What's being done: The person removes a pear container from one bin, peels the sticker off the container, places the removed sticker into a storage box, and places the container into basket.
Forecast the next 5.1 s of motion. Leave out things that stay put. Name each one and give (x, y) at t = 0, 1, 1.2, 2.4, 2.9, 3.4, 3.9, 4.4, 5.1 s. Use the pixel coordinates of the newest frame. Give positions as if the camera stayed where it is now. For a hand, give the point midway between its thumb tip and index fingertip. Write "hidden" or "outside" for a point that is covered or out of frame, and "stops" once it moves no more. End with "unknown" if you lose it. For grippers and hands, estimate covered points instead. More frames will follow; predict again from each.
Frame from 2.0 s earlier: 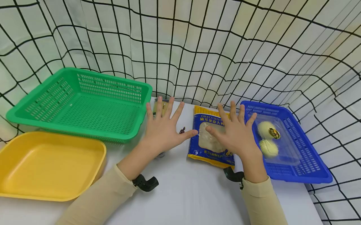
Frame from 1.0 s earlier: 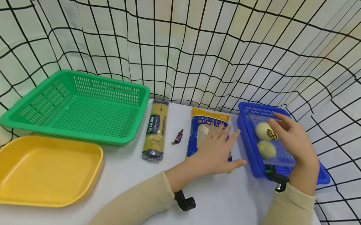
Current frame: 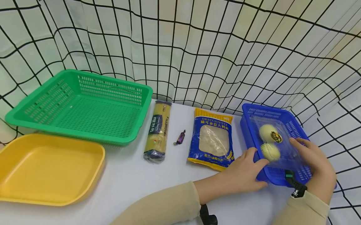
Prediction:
clear plastic container with two pears: (275, 143) (274, 143) (274, 143) (278, 139) (283, 134) (283, 132) (278, 131) (265, 131) (246, 129)
black and yellow fruit sticker: (276, 137) (276, 136) (276, 136) (282, 130) (288, 127) (289, 123) (285, 122) (268, 119) (250, 118)
left hand: (260, 171) (262, 171) (262, 171) (259, 165) (256, 157) (250, 145) (242, 125) (226, 111) (210, 110)
right hand: (286, 137) (286, 146) (288, 145) (294, 142) (302, 139) (304, 137) (301, 133) (285, 130) (268, 127)

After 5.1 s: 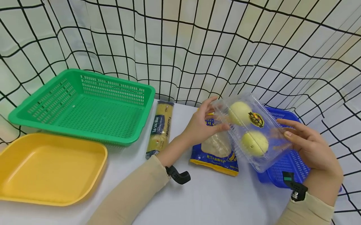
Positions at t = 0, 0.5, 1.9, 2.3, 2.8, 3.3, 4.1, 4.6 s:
clear plastic container with two pears: (252, 131) (234, 136) (183, 167) (181, 177) (184, 184) stops
black and yellow fruit sticker: (256, 119) (238, 124) (186, 157) (184, 167) (186, 177) stops
left hand: (214, 110) (198, 121) (150, 167) (147, 177) (154, 186) stops
right hand: (272, 129) (255, 128) (199, 146) (195, 152) (194, 157) (191, 157) (177, 174) (178, 171)

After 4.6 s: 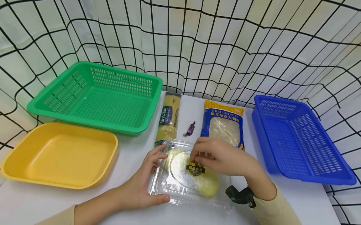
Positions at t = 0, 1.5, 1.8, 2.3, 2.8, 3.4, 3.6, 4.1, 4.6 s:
clear plastic container with two pears: (192, 174) (192, 175) (192, 174) (191, 175) (186, 181) (184, 184) (184, 184) (183, 183) (191, 177)
black and yellow fruit sticker: (195, 167) (186, 144) (164, 134) (122, 130) (88, 141) (87, 144) (94, 149) stops
right hand: (185, 161) (176, 137) (154, 128) (115, 124) (78, 135) (69, 141) (69, 140) (73, 138) (97, 135)

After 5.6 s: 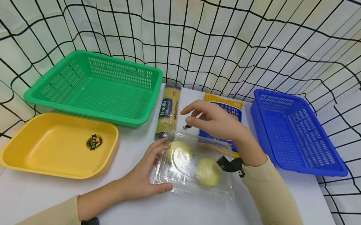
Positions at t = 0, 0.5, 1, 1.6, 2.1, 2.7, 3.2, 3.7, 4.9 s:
clear plastic container with two pears: (193, 165) (195, 165) (195, 165) (195, 164) (196, 165) (195, 165) (196, 165) (198, 158) (159, 112)
left hand: (164, 165) (164, 165) (164, 164) (162, 161) (164, 160) (164, 161) (164, 161) (164, 155) (122, 111)
right hand: (177, 118) (205, 135) (221, 146) (224, 163) (224, 170) (223, 171) (225, 172) (228, 165) (193, 123)

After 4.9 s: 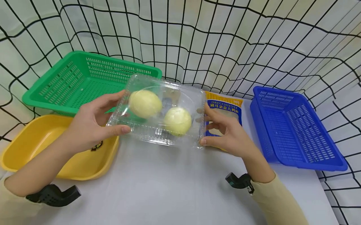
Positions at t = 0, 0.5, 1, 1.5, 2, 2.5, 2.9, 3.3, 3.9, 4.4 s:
clear plastic container with two pears: (160, 112) (138, 97) (115, 86) (106, 83) (102, 84) (105, 87) (106, 89) stops
left hand: (122, 112) (99, 97) (77, 86) (65, 80) (62, 81) (66, 85) (69, 86) (70, 84) (67, 79) (77, 73)
right hand: (193, 122) (172, 107) (150, 94) (137, 89) (127, 97) (127, 93) (127, 94) (127, 93) (124, 92) (119, 88)

